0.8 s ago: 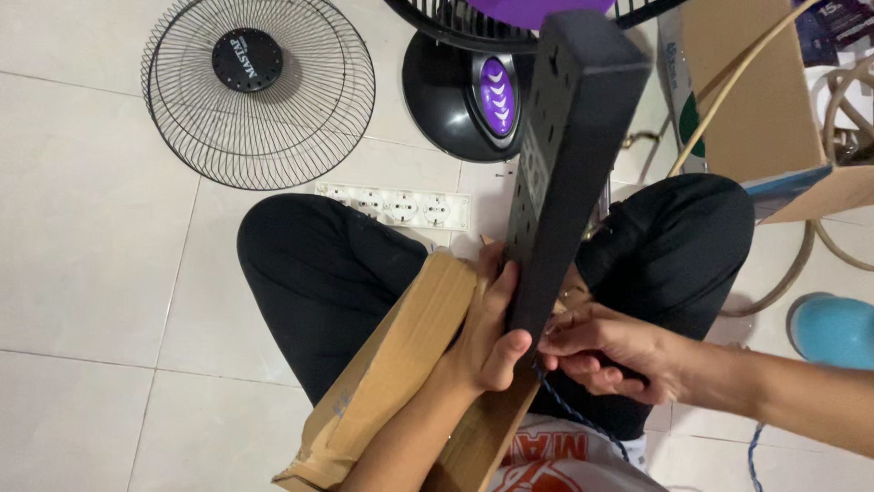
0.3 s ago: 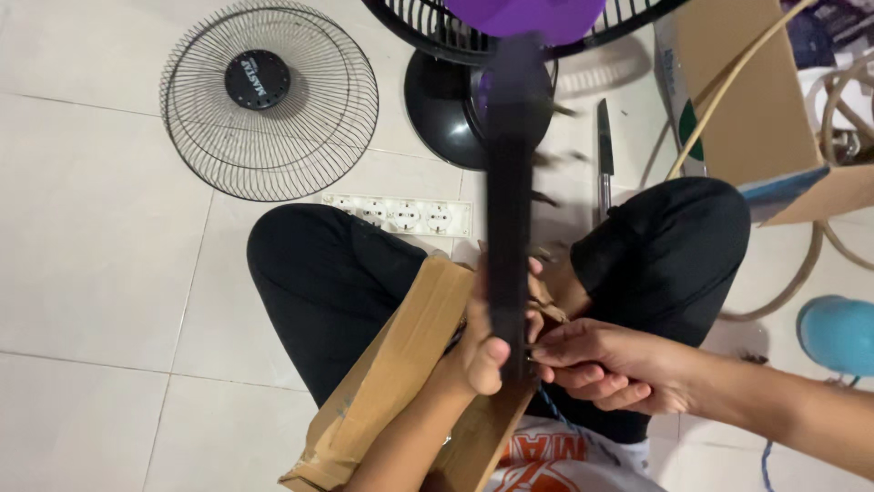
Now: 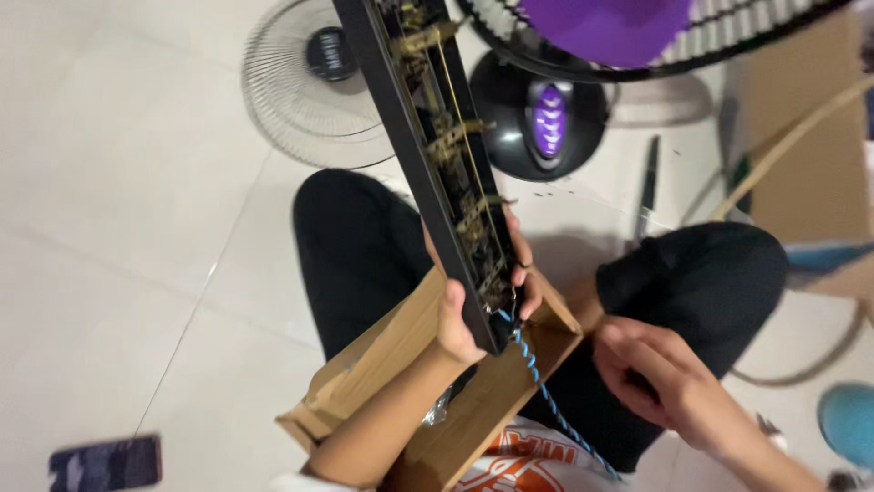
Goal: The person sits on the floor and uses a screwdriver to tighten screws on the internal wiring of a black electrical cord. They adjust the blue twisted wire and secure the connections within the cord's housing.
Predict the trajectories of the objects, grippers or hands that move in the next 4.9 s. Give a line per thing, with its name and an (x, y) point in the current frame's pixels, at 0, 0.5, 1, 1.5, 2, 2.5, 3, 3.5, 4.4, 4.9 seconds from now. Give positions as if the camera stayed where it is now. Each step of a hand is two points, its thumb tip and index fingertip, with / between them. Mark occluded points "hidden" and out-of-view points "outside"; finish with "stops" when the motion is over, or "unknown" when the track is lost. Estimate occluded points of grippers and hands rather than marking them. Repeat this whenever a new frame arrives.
black power strip with blue twisted cord: (440, 157) (400, 172) (423, 166) (427, 164) (401, 164) (410, 204) (417, 201) (427, 187) stops
small screwdriver: (576, 372) (550, 364) hidden hidden hidden (544, 178) (528, 196) hidden hidden hidden
left hand: (454, 292)/(510, 223) (420, 274)/(465, 206) (417, 254)/(479, 212) (416, 248)/(482, 210) (393, 242)/(435, 199) (384, 234)/(446, 215) (392, 235)/(457, 219) (395, 225)/(475, 221) (401, 225)/(470, 213) (404, 225)/(482, 225)
right hand: (601, 337)/(611, 369) (500, 344)/(537, 349) (502, 322)/(561, 357) (503, 308)/(557, 346) (580, 247)/(613, 259) (540, 192)/(541, 192) (529, 201)/(532, 199) (527, 237)/(531, 230) (485, 311)/(491, 300) (485, 315)/(483, 297)

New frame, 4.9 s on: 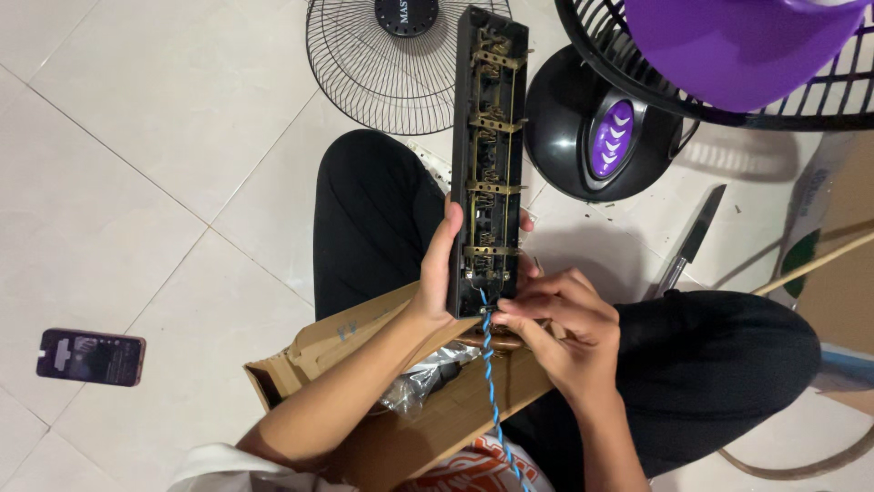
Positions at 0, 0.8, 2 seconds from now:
black power strip with blue twisted cord: (489, 164) (490, 167) (454, 180)
left hand: (446, 201)/(527, 225) (452, 205)/(519, 213) (416, 204)/(481, 201)
right hand: (502, 319)/(507, 300) (513, 317)/(512, 301) (620, 254)/(616, 254)

